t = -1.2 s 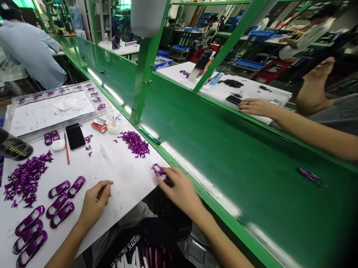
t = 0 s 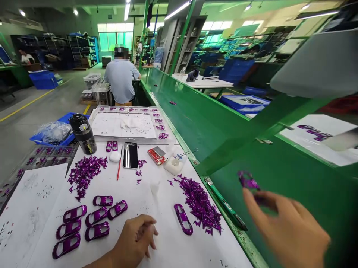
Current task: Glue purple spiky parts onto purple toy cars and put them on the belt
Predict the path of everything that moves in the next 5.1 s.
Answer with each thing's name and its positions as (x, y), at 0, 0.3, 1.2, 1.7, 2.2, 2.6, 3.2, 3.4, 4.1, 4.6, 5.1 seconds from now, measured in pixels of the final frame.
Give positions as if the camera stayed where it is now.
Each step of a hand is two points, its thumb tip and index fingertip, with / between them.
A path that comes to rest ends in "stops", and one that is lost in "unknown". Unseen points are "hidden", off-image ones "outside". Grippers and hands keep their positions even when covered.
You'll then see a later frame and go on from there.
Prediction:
purple toy car body: (248, 181) (143, 226) (135, 210) (134, 210) (134, 210) (137, 217) (136, 217) (135, 215) (137, 223) outside outside
white glue bottle: (155, 189) (155, 189) (181, 238) (185, 234) (188, 230) (150, 188) stops
small purple spiky part: hidden hidden hidden hidden hidden hidden (149, 207) (139, 212) hidden hidden hidden
left hand: (155, 224)/(157, 223) (147, 222)/(148, 206) (147, 219)/(141, 194) (146, 217)/(141, 195) (146, 218)/(141, 195) (146, 220)/(143, 208) (137, 207)/(141, 203) (137, 207)/(140, 205) (137, 215)/(140, 213) outside/(96, 252) outside
right hand: (242, 189)/(248, 196) (149, 248)/(141, 241) (162, 222)/(177, 238) unknown

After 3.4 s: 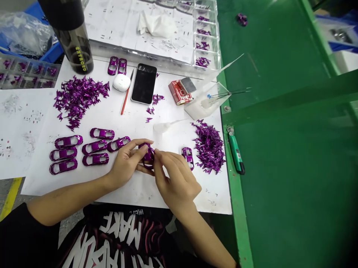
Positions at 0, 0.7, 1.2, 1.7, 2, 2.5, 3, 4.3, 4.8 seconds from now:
purple toy car body: (147, 154) (150, 162) (117, 209) (121, 209) (123, 205) (120, 202) (128, 187) (149, 146) (148, 146)
white glue bottle: (162, 128) (162, 128) (162, 128) (162, 128) (162, 128) (162, 128) (162, 128) hidden (202, 181)
left hand: (150, 145)/(152, 144) (152, 155)/(154, 153) (128, 229)/(97, 184) (129, 225)/(128, 217) (131, 226)/(124, 215) (132, 222)/(123, 216) (137, 213)/(146, 175) (172, 157)/(156, 133) (168, 153)/(157, 134)
right hand: (157, 159)/(152, 154) (142, 163)/(148, 153) (117, 216)/(112, 197) (120, 210)/(120, 205) (123, 207)/(124, 198) (119, 208)/(121, 200) (157, 172)/(158, 171) unknown

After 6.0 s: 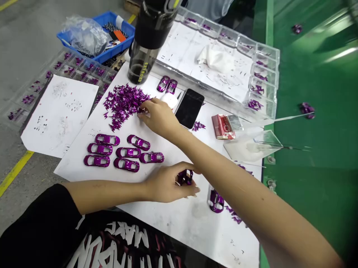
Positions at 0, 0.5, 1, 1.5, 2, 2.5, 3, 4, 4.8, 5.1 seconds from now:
purple toy car body: (185, 177) (185, 178) (191, 180) (209, 191) (222, 197) (229, 208) (208, 195) (210, 194) (218, 199) (223, 202)
thin metal needle: hidden hidden hidden hidden hidden hidden hidden (224, 192) (279, 160) (296, 151)
small purple spiky part: hidden (139, 110) (201, 177) (210, 189) hidden hidden hidden hidden hidden hidden
left hand: (206, 196)/(198, 174) (204, 195)/(197, 177) (208, 188)/(198, 168) (206, 200)/(202, 175) (198, 201)/(206, 168) (204, 210)/(202, 189) (183, 189)/(192, 186) (197, 197)/(192, 186) (197, 198)/(202, 189) (199, 197)/(206, 186)
right hand: (141, 114)/(141, 109) (145, 113)/(138, 109) (202, 179)/(202, 175) (207, 194)/(206, 186) (194, 196)/(198, 186) (264, 187)/(249, 185) (264, 160)/(267, 147) (249, 195)/(273, 194) outside (342, 148)/(336, 144)

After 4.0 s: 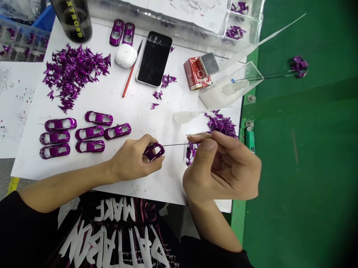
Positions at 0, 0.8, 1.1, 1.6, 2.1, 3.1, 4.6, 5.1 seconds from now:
purple toy car body: (153, 152) (155, 155) (153, 157) (197, 170) outside hidden hidden hidden
purple toy car body: (299, 66) (299, 66) (299, 66) (299, 66) (299, 66) (157, 156) (148, 143) (149, 143)
thin metal needle: (177, 144) (244, 91) (265, 73) hidden hidden hidden hidden hidden
left hand: (163, 157)/(158, 148) (162, 159)/(165, 148) (161, 157)/(167, 144) (172, 164)/(170, 146) (176, 151)/(179, 152) (181, 164)/(175, 142) (170, 149)/(161, 123) (170, 151)/(160, 124)

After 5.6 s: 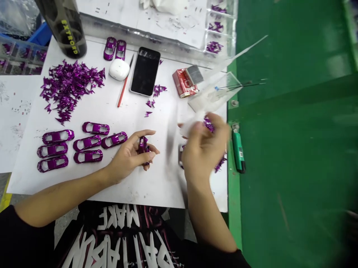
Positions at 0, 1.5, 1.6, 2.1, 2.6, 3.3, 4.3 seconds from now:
purple toy car body: (144, 150) (148, 148) (147, 148) (145, 148) (153, 146) (141, 200) (141, 197)
white glue bottle: (191, 127) (170, 125) stops
left hand: (158, 153)/(154, 134) (143, 135)/(149, 138) (143, 136)/(149, 137) (144, 137)/(146, 140) (141, 155)/(149, 147) (127, 229)/(127, 221) (127, 219)/(122, 215)
right hand: (193, 126)/(196, 119) (151, 151)/(146, 149) (151, 151)/(146, 150) (141, 157)/(142, 147) (140, 158)/(138, 151) (117, 214)/(115, 204) (115, 208)/(114, 201)

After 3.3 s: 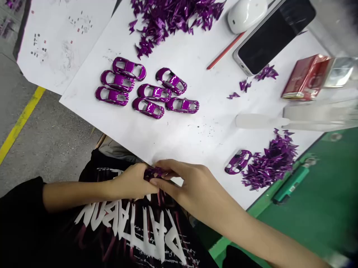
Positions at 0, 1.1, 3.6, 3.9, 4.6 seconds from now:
purple toy car body: (155, 174) (153, 167) (241, 118) (238, 119) (230, 132)
white glue bottle: (252, 121) (252, 121) (295, 189) (334, 159) hidden
left hand: (156, 191)/(155, 185) (158, 183)/(155, 178) (289, 142)/(255, 109) (269, 136)/(258, 111) (244, 147)/(245, 139)
right hand: (156, 175)/(152, 166) (151, 170)/(151, 164) (322, 160)/(295, 186) outside/(353, 136) (198, 34)/(191, 40)

